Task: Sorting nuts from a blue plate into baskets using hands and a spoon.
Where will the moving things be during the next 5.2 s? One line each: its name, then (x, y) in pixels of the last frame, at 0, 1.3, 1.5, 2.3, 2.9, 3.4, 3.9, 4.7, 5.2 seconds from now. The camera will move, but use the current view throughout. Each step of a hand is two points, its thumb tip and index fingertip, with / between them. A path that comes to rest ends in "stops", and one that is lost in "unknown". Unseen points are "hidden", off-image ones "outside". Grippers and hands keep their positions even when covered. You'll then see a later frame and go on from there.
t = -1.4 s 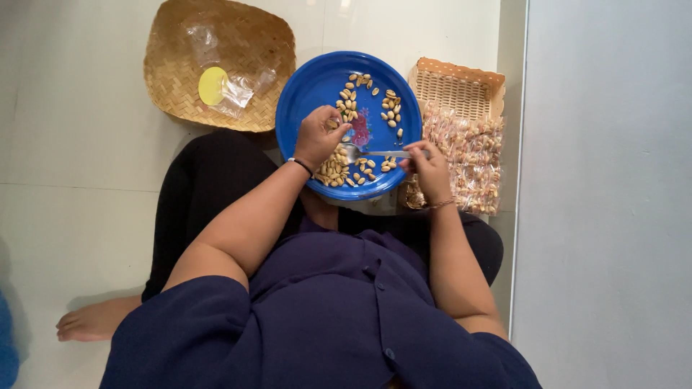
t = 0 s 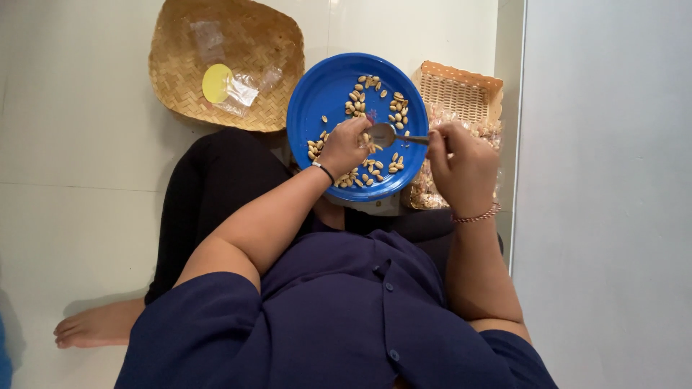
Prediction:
metal spoon: (403, 137) (393, 164) (400, 160) stops
small clear plastic bag of nuts: (365, 140) (377, 156) (378, 153) (379, 143) (384, 151) (376, 139) (398, 137) (436, 131) (508, 121)
left hand: (368, 146)/(370, 133) (386, 146)/(400, 139) (400, 165)/(416, 155) (389, 137)/(390, 134) (389, 147)/(390, 145) (389, 151)/(395, 126) (228, 238)/(228, 216) (229, 250)/(248, 233) (230, 262)/(244, 244)
right hand: (435, 132)/(431, 139) (414, 166)/(419, 155) (371, 181)/(371, 162) (372, 149)/(374, 135) (380, 161)/(377, 142) (389, 144)/(389, 136) (406, 133)/(404, 126) (449, 131)/(454, 118) (521, 120)/(527, 114)

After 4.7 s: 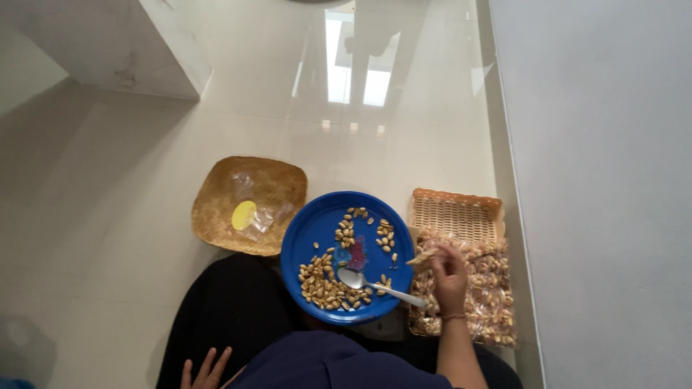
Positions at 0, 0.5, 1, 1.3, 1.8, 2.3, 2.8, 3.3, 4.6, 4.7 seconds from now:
small clear plastic bag of nuts: (424, 258) (499, 247) (501, 218) (497, 231) stops
left hand: (227, 376)/(246, 358) outside/(234, 372) outside/(235, 374) (232, 388)/(238, 370) (233, 386)/(239, 370) (223, 383)/(246, 363) (248, 300)/(248, 272) (263, 232)/(260, 209) (255, 219)/(254, 219) (246, 224)/(250, 219)
right hand: (435, 258)/(439, 246) (513, 245)/(517, 240) (514, 215)/(517, 217) (503, 228)/(507, 228) (503, 212)/(509, 233) (511, 245)/(521, 238) (490, 259)/(526, 245) (481, 279)/(529, 271) outside outside

